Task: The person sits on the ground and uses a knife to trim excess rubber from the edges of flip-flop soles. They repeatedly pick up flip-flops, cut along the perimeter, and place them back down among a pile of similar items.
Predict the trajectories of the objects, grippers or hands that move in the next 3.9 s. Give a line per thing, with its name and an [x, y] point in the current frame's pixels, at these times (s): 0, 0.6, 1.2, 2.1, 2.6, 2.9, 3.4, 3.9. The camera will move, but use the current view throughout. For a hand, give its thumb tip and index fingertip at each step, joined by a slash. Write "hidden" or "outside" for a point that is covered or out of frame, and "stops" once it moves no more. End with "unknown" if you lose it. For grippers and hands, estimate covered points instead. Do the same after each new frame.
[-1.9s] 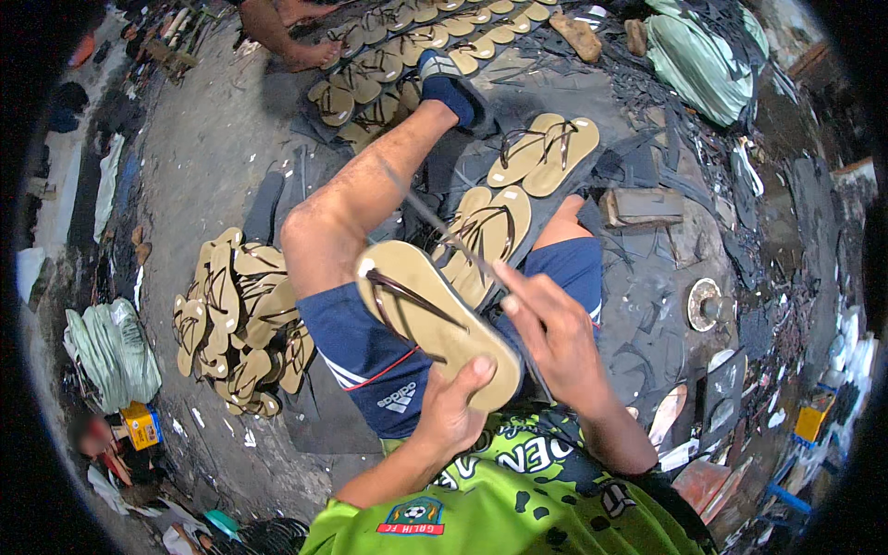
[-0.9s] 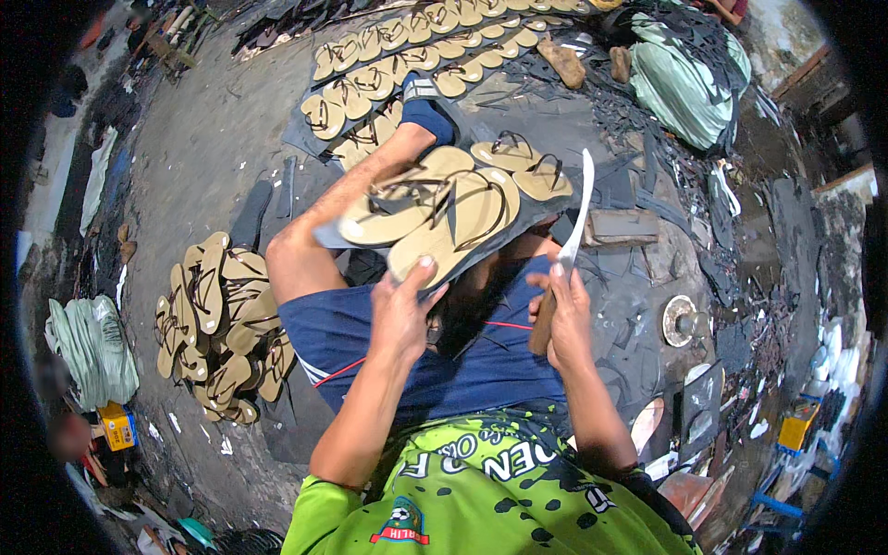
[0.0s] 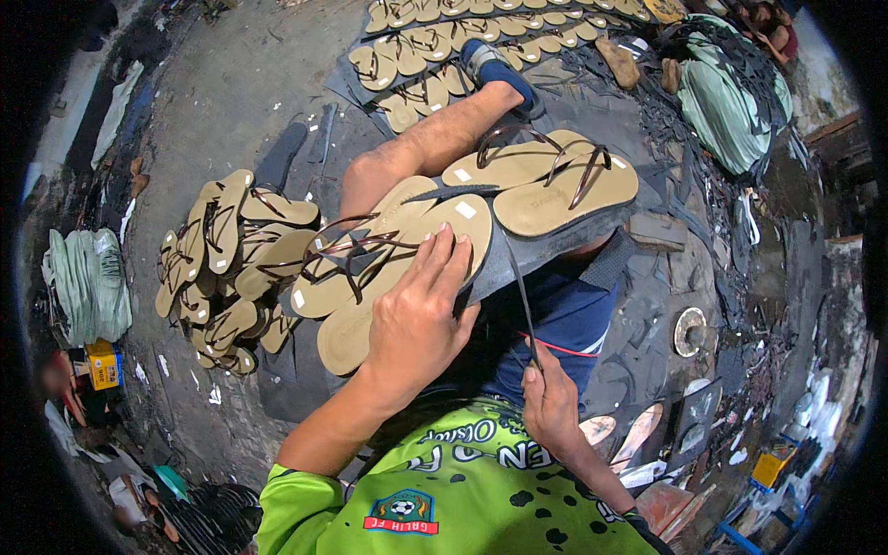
long knife with wooden handle: [524, 305] [502, 242] [446, 201] [512, 186] [536, 116] [586, 133] [426, 230] [487, 259]
tan flip-flop with brown strap: [358, 250] [359, 243] [367, 231] [376, 256] [411, 302] [363, 283] [364, 214] [371, 252]
tan flip-flop with brown strap: [405, 282] [410, 274] [408, 258] [425, 291] [501, 295] [409, 224] [424, 151] [409, 172]
pair of tan flip-flops on gray rubber sheet: [544, 180] [536, 181] [544, 197] [596, 196] stops
left hand: [463, 309]/[468, 241] [459, 325]/[473, 257] [444, 347]/[455, 278] [498, 342]/[488, 295] [421, 364]/[435, 328] [389, 299]/[397, 298] [392, 246]/[404, 253] [373, 250]/[389, 238]
right hand: [529, 369]/[533, 337] [496, 299]/[496, 265] [519, 264]/[511, 235] [507, 245]/[495, 237] [533, 213]/[524, 192] [576, 192]/[563, 177] [428, 274]/[427, 228] [502, 327]/[495, 287]

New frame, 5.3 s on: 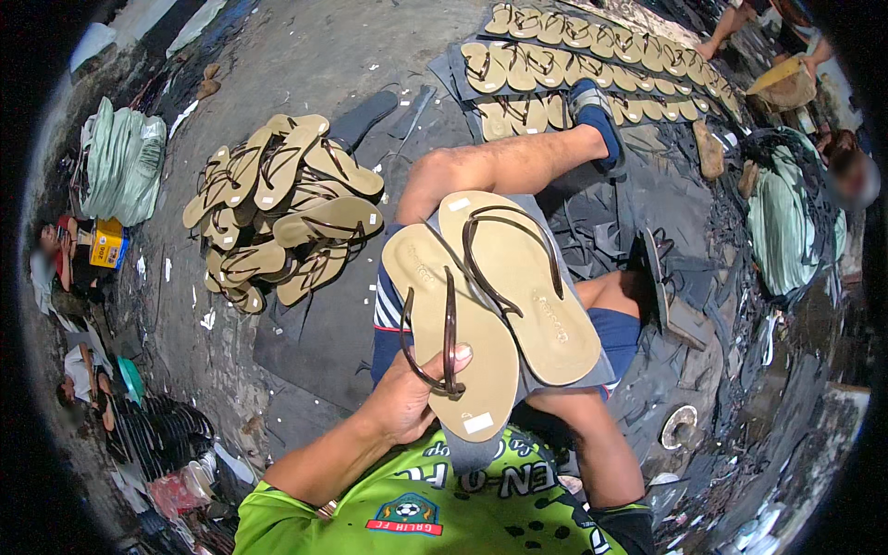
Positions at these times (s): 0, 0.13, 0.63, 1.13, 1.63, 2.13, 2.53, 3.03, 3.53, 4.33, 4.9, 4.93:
long knife with wooden handle: hidden hidden [453, 257] [532, 237] [577, 270] [492, 358] [556, 198] [492, 362] [492, 283] [587, 253] [547, 327] [548, 328]
tan flip-flop with brown strap: [452, 330] [456, 329] [455, 345] [475, 334] [486, 334] [444, 344] [481, 347] [453, 350] [465, 342] [473, 279] [495, 214] [493, 215]
tan flip-flop with brown strap: [520, 286] [523, 284] [525, 289] [561, 291] stops
left hand: [465, 349]/[476, 338] [473, 354]/[480, 342] [468, 376]/[472, 362] [435, 335]/[457, 296] [482, 257]/[500, 262] [430, 263]/[457, 281] [498, 279]/[515, 292] [442, 261]/[468, 290] [471, 272]/[489, 292] [465, 226]/[471, 216] [493, 216]/[516, 213] [494, 214]/[516, 211]
right hand: [510, 366]/[507, 327] [498, 360]/[501, 324] [464, 294]/[470, 264] [511, 304]/[504, 306] [533, 327]/[531, 313] [519, 408]/[523, 375] [514, 297]/[536, 286] [517, 399]/[522, 369] [529, 343]/[537, 301] [601, 310]/[584, 291] [554, 374]/[577, 346] [556, 375]/[579, 348]

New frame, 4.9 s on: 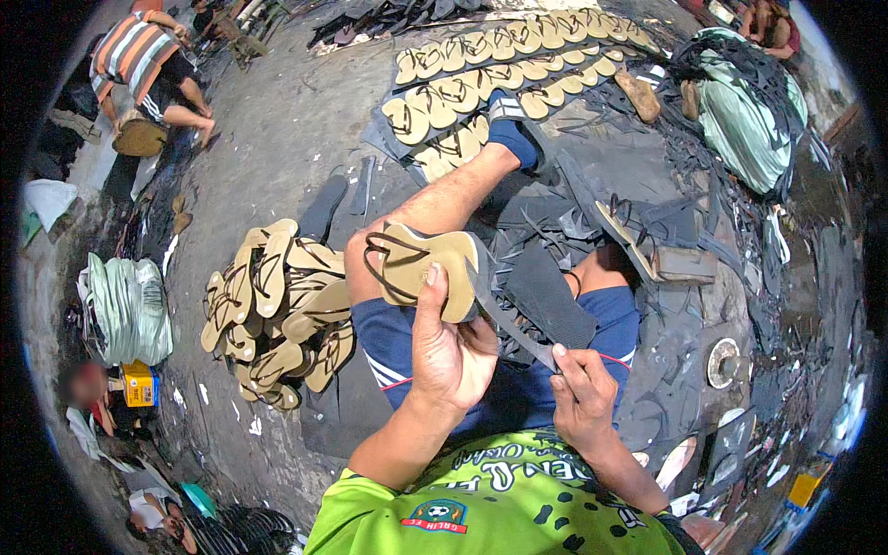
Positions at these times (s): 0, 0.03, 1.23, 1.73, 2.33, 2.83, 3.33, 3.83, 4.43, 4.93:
long knife with wooden handle: [524, 340] [525, 340] [503, 413] [446, 297] [480, 287] [525, 381] [456, 331] [570, 267] [531, 354] [502, 328]
tan flip-flop with brown strap: [427, 271] [426, 272] [438, 345] [449, 339] [450, 387] [459, 395] [454, 379] [429, 329] [436, 285] [445, 318]
left hand: [425, 273]/[446, 261] [425, 271]/[446, 259] [426, 355]/[458, 360] [438, 353]/[469, 339] [432, 323]/[437, 313] [450, 343]/[469, 340] [468, 351]/[481, 341] [397, 288]/[409, 277] [444, 298]/[459, 283] [475, 350]/[488, 329]
right hand: [549, 377]/[555, 347] [552, 377]/[558, 347] [554, 430]/[539, 405] [487, 337]/[481, 298] [470, 380]/[477, 354] [550, 400]/[544, 373] [535, 360]/[510, 328] [578, 279]/[563, 261] [555, 390]/[559, 357] [544, 371]/[535, 333]

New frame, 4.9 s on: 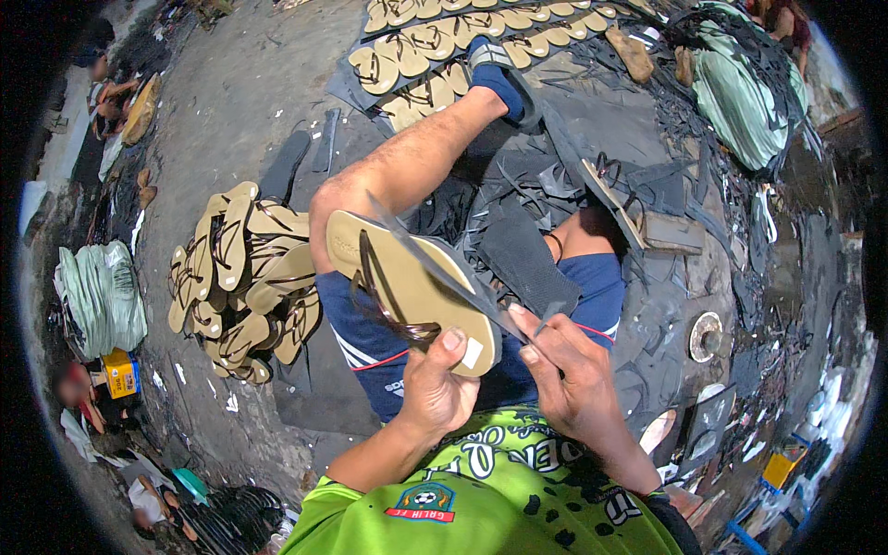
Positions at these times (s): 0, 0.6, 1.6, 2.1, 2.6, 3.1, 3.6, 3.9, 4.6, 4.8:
long knife with wooden handle: [479, 302] [483, 240] [571, 274] [550, 334] [608, 267] [545, 319] [510, 303] [499, 266] [513, 328] [478, 349]
tan flip-flop with brown strap: [412, 291] [348, 340] [251, 216] [303, 194] stops
tan flip-flop with brown strap: [524, 261] [524, 261] [524, 261] [463, 266] [434, 254] [408, 244] [404, 236] [413, 251] [425, 291] [420, 301]
left hand: [447, 329]/[462, 302] [393, 417]/[383, 378] [252, 300]/[248, 288] [472, 270]/[493, 266] [458, 286]/[481, 262] [422, 258]/[452, 233] [406, 235]/[443, 219] [428, 264]/[453, 241] [450, 329]/[471, 302] [463, 356]/[470, 327]
right hand: [526, 351]/[517, 310] [519, 287]/[515, 258] [567, 292]/[585, 273] [526, 342]/[539, 311] [519, 332]/[533, 314] [552, 355]/[563, 318] [533, 337]/[546, 311] [536, 328]/[548, 290] [548, 378]/[547, 343] [547, 396]/[534, 356]

